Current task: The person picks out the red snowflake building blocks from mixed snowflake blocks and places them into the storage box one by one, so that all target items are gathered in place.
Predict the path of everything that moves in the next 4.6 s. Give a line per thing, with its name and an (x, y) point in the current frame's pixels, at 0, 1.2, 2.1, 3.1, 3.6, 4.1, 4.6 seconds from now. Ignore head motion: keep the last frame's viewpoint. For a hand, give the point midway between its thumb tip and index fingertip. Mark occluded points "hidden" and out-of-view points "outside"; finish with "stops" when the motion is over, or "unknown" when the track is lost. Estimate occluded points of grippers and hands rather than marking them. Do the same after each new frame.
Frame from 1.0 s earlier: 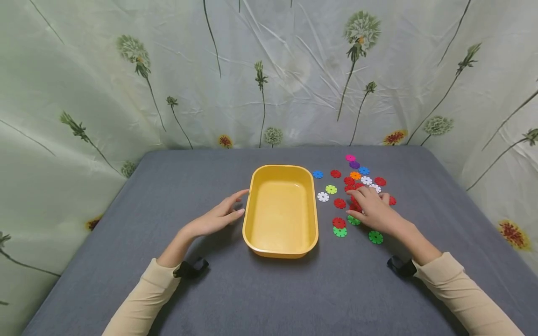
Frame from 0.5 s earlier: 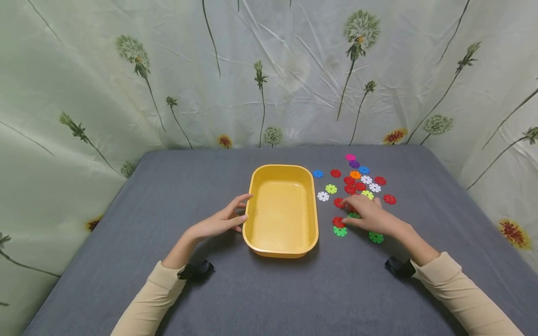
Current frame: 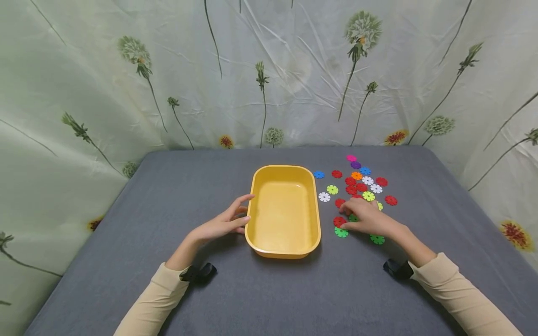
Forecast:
red snowflake block: (339, 221) (337, 218) (336, 213) (337, 191) (331, 185) (318, 181) (306, 181)
right hand: (340, 223) (337, 221) (334, 215) (335, 192) (329, 186) (316, 181) (304, 179)

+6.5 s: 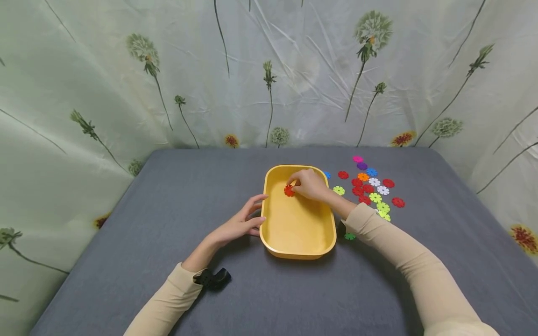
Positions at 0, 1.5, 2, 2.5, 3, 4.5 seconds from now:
right hand: (288, 187) (286, 193) (291, 187) (299, 180) (311, 180) (342, 189)

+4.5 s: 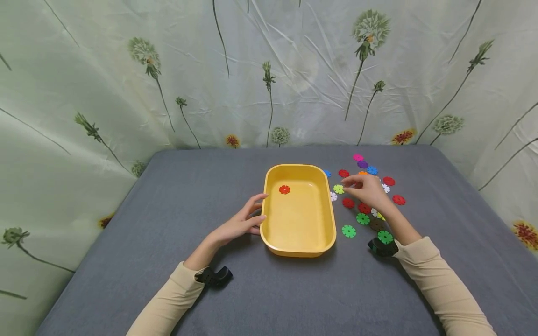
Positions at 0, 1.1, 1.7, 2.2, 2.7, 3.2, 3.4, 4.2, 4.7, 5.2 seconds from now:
red snowflake block: (348, 203) (348, 203) (347, 203) (347, 202) (345, 201) (345, 199) (346, 198) (346, 190) (342, 186) (334, 183)
right hand: (342, 187) (346, 200) (348, 205) (346, 203) (344, 202) (345, 199) (346, 197) (346, 191) (342, 186) (334, 183)

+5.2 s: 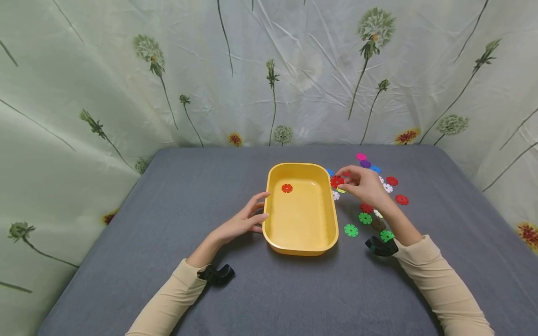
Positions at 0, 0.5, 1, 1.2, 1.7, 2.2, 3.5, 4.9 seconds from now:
red snowflake block: (337, 182) (328, 181) (318, 182) (313, 183) (304, 186) (297, 191) (290, 200) (287, 199)
right hand: (336, 182) (328, 181) (317, 182) (312, 183) (303, 186) (296, 191) (291, 198) (296, 193)

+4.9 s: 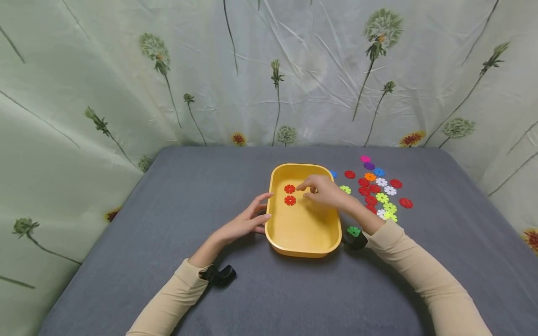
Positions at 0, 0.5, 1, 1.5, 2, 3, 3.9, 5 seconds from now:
right hand: (299, 194) (319, 184) (338, 184) (353, 190) (366, 195) (370, 210) (371, 213) (367, 209)

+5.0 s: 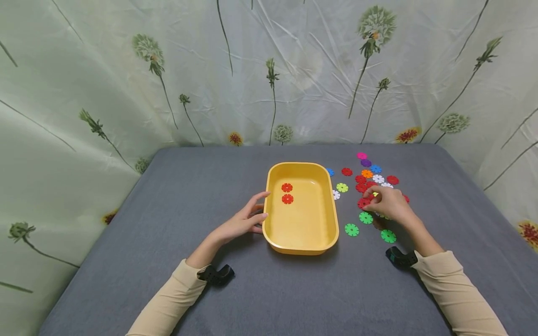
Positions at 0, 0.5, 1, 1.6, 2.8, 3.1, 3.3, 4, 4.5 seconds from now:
red snowflake block: (364, 203) (362, 201) (361, 200) (359, 197) (348, 188) (343, 186) (339, 185) (322, 185) (308, 189)
right hand: (364, 206) (362, 202) (362, 200) (360, 197) (349, 188) (344, 186) (340, 185) (323, 184) (307, 188)

